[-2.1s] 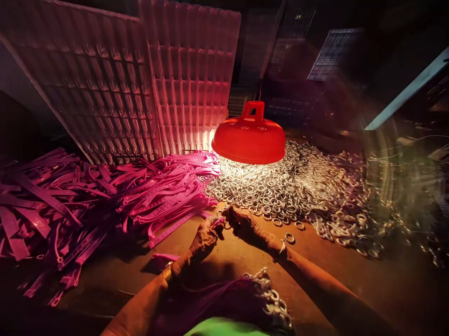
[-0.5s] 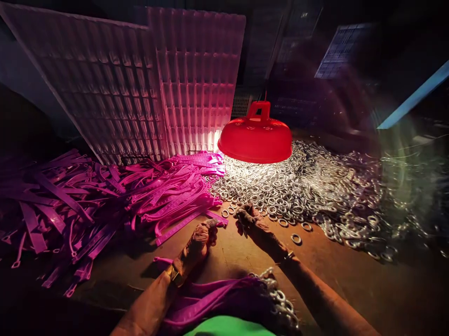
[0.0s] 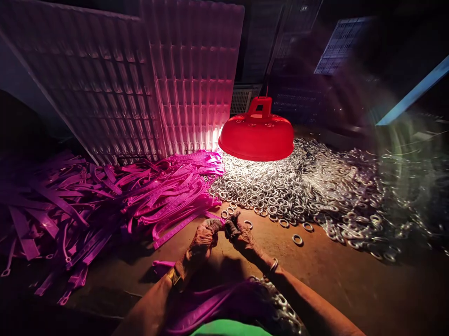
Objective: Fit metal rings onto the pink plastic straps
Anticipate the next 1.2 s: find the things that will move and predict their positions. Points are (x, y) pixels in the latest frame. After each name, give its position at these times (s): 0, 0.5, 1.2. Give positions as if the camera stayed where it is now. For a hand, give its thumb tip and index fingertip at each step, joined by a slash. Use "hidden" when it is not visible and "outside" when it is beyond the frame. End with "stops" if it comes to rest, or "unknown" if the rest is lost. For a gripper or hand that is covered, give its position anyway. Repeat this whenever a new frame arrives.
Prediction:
pink plastic strap: (216, 223) (218, 234) (202, 312)
left hand: (222, 230)/(224, 231) (231, 232)/(224, 235) (247, 277)/(224, 289)

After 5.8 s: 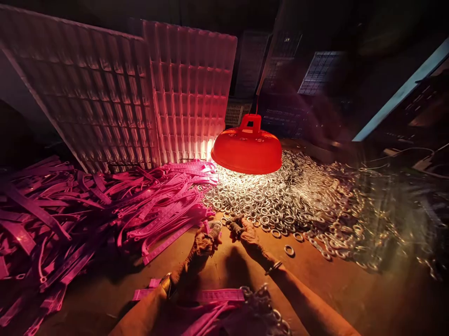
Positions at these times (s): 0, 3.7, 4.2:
left hand: (222, 227)/(223, 234) (221, 246)/(212, 257) (222, 249)/(217, 257)

